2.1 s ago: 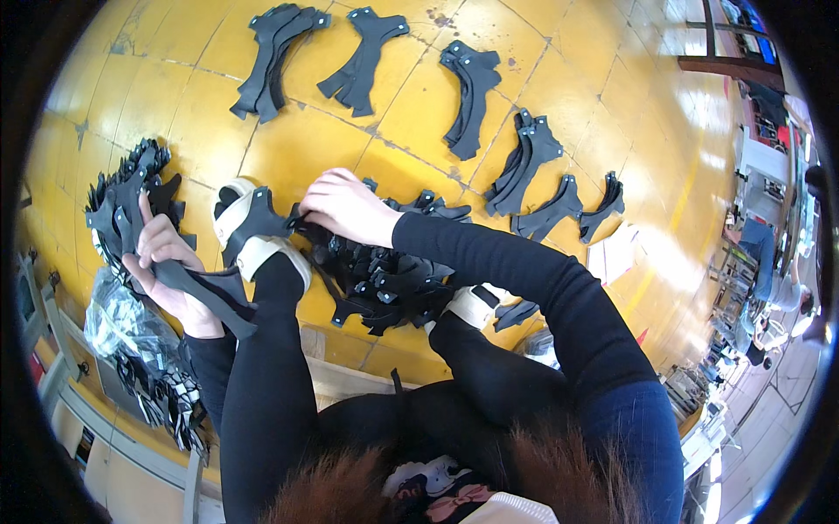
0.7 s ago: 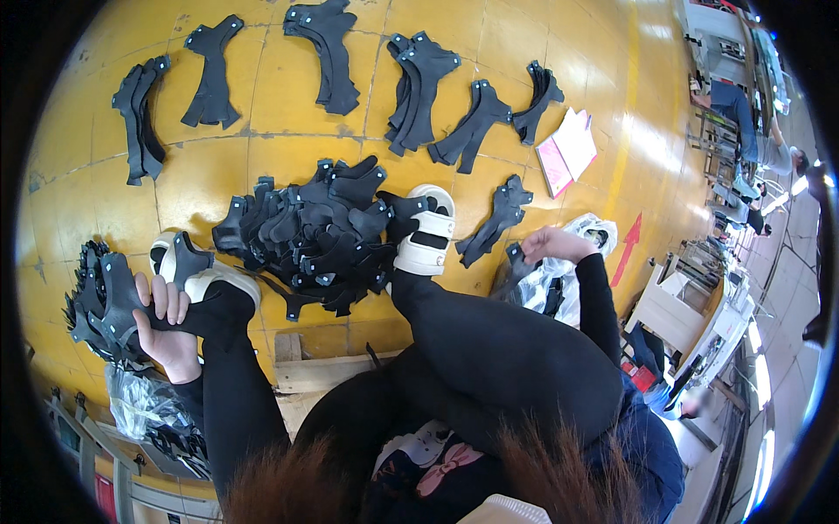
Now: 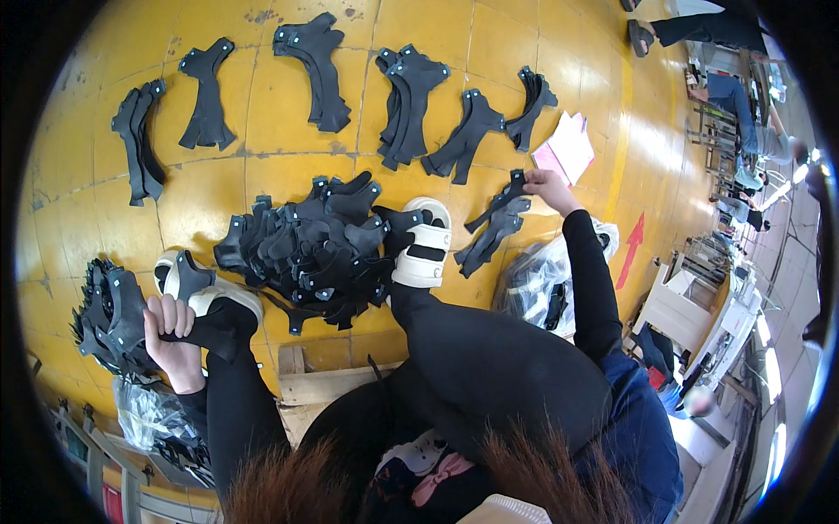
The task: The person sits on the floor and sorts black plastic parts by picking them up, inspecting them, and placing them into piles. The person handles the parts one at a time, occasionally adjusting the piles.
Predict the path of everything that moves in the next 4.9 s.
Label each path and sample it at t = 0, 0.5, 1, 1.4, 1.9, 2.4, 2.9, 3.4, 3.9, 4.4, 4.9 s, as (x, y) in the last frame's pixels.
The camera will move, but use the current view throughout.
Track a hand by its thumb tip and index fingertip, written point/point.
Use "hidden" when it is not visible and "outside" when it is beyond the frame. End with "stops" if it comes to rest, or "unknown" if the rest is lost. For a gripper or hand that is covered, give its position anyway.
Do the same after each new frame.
black Y-shaped part: (136, 318) (137, 312) (137, 306) (143, 306) (146, 304) (143, 305) (145, 301) (146, 298) (145, 307) (154, 297) (155, 287)
narrow black Y-shaped part: (502, 199) (539, 137) (547, 117) (532, 119) (528, 113) (523, 107) stops
right hand: (524, 188)/(523, 184) (562, 129)/(563, 123) (573, 108)/(574, 100) (532, 83)/(530, 79) (329, 131)/(320, 129) (324, 184)/(314, 181) (318, 198)/(314, 193) (253, 211)/(245, 206) (279, 237)/(262, 234) (271, 243)/(274, 229) (292, 255)/(285, 248)

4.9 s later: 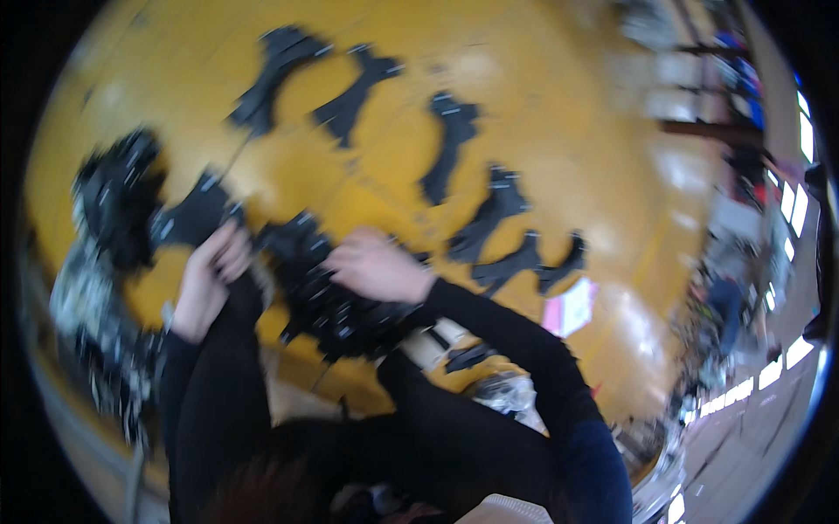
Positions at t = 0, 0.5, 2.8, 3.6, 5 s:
black Y-shaped part: (203, 220) (197, 226) (199, 225) (200, 215) (258, 210)
black Y-shaped part: hidden (278, 252) (280, 255) (267, 253) (208, 294)
left hand: (228, 224)/(221, 250) (230, 226)/(222, 259) (229, 226)/(223, 255) (231, 214)/(250, 224) (261, 223)/(301, 229)
right hand: (338, 279)/(334, 269) (351, 256)/(364, 259) (327, 247)/(328, 245) (329, 239)/(327, 233) (329, 258)/(326, 240)

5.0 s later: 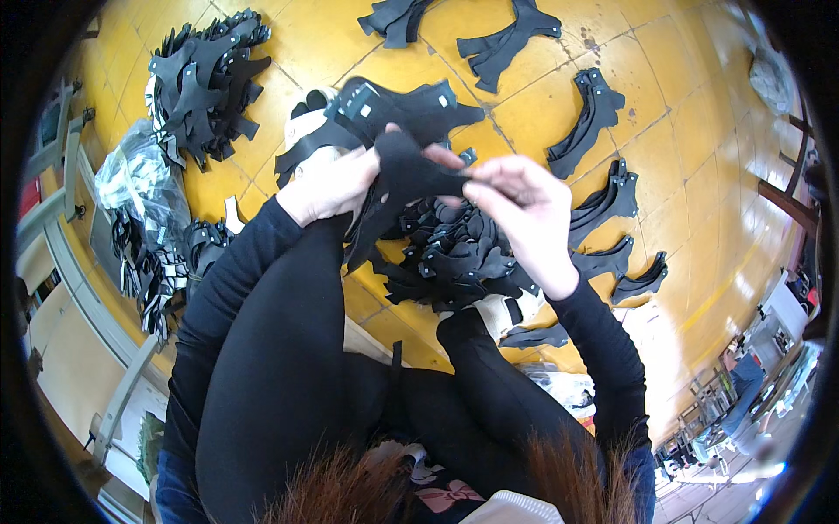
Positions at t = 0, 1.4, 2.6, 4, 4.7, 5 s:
black Y-shaped part: (406, 115) (253, 100) (300, 22) hidden hidden hidden
black Y-shaped part: (404, 177) (264, 105) (302, 27) (321, 15) stops
black Y-shaped part: hidden hidden hidden (376, 212) (335, 100) (306, 87)
left hand: (411, 130)/(444, 153) (311, 112)/(301, 123) (309, 4)/(326, 9) (339, 141)/(339, 118) (302, 78)/(382, 93) (334, 104)/(353, 83)
right hand: (472, 194)/(476, 174) (391, 127)/(392, 91) (458, 137)/(452, 128) (393, 218)/(390, 213) (425, 102)/(419, 84) (423, 123)/(420, 95)

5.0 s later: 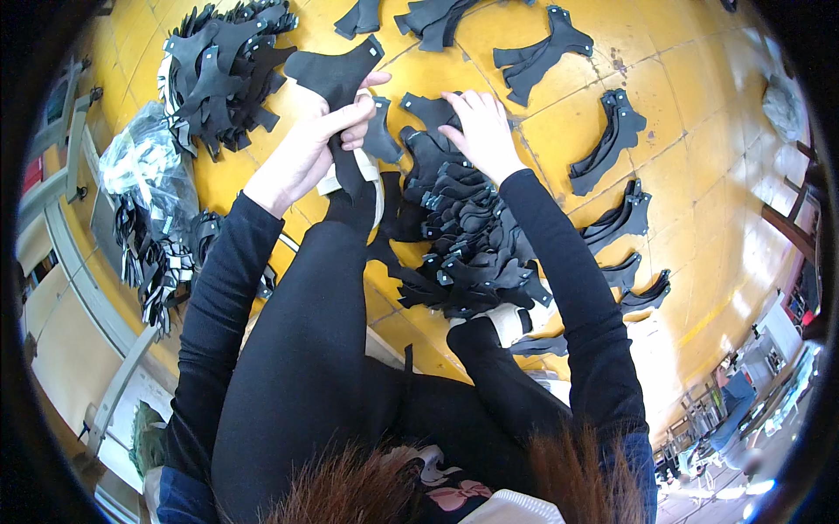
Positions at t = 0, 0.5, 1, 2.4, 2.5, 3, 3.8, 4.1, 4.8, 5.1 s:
black Y-shaped part: (338, 81) (334, 73) (396, 89) (348, 76) (346, 69) (306, 9) (342, 25) (394, 38) (415, 77) (408, 75)
black Y-shaped part: (430, 113) (437, 127) (431, 133) (434, 52) (438, 42) outside (362, 1) stops
black Y-shaped part: hidden hidden hidden (424, 111) (424, 111) (424, 111) (424, 111) (428, 119) (449, 63) (473, 56)
Y-shaped part with white backing: hidden hidden hidden hidden hidden hidden hidden hidden (438, 124) (400, 129)
left hand: (370, 103)/(387, 81) (367, 88)/(386, 80) (420, 117)/(430, 119) (375, 111)/(383, 84) (370, 102)/(376, 77) outside (355, 40)/(362, 45) (399, 67)/(403, 70) (441, 121)/(422, 117) (424, 121)/(413, 115)
right hand: (448, 127)/(447, 99) (459, 124)/(459, 118) (462, 148)/(464, 141) (499, 50)/(498, 36) (503, 50)/(501, 37) (503, 78)/(499, 70) (457, 149)/(454, 123) (451, 158)/(456, 147) (477, 73)/(490, 71) (512, 65)/(522, 62)

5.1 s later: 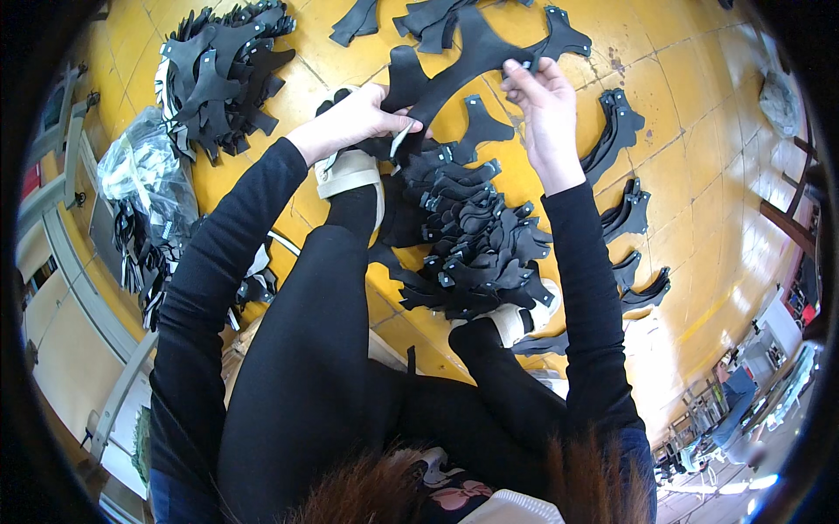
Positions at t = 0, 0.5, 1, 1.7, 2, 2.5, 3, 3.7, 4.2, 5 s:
black Y-shaped part: (404, 79) (311, 40) (322, 20) (426, 66) (416, 74) (409, 93) (453, 207) (464, 222) stops
black Y-shaped part: (469, 59) (348, 6) (359, 32) stops
Y-shaped part with white backing: (404, 139) (435, 139) stops
black Y-shaped part: (482, 127) (482, 127) (474, 130) (490, 153) (496, 151) (469, 223) hidden hidden hidden hidden
left hand: (421, 124)/(410, 118) (345, 1)/(336, 8) (336, 23)/(335, 26) (430, 88)/(434, 93) (435, 99)/(451, 107) (424, 115)/(443, 132) (468, 235)/(462, 252) (437, 181)/(443, 148) (417, 171)/(430, 164) (423, 172)/(435, 159)
right hand: (508, 66)/(518, 64) (487, 122)/(486, 111) (488, 138)/(497, 116) (495, 173)/(509, 172) (502, 176)/(496, 165) (490, 223)/(488, 209) (489, 217)/(469, 201) (468, 158)/(466, 144) (472, 178)/(473, 172) (466, 173)/(472, 167)

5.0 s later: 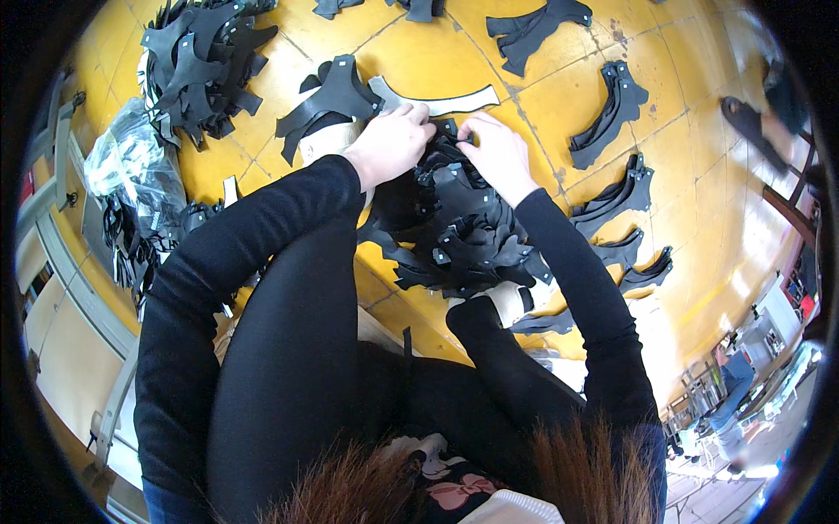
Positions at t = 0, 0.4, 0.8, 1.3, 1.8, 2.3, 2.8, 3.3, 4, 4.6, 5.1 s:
black Y-shaped part: hidden hidden hidden (440, 131) (449, 65) outside outside outside stops
left hand: (416, 145)/(429, 132) (414, 149)/(432, 125) (416, 148)/(432, 126) (418, 146)/(430, 126) (432, 108)/(429, 90) outside outside (372, 93)/(393, 68) (394, 131)/(403, 115) stops
right hand: (462, 146)/(468, 139) (458, 140)/(454, 126) (457, 142)/(452, 129) (457, 138)/(455, 129) (488, 61)/(488, 49) (527, 58)/(525, 48) (444, 130)/(443, 113) (425, 136)/(423, 128) (453, 151)/(450, 124) outside outside

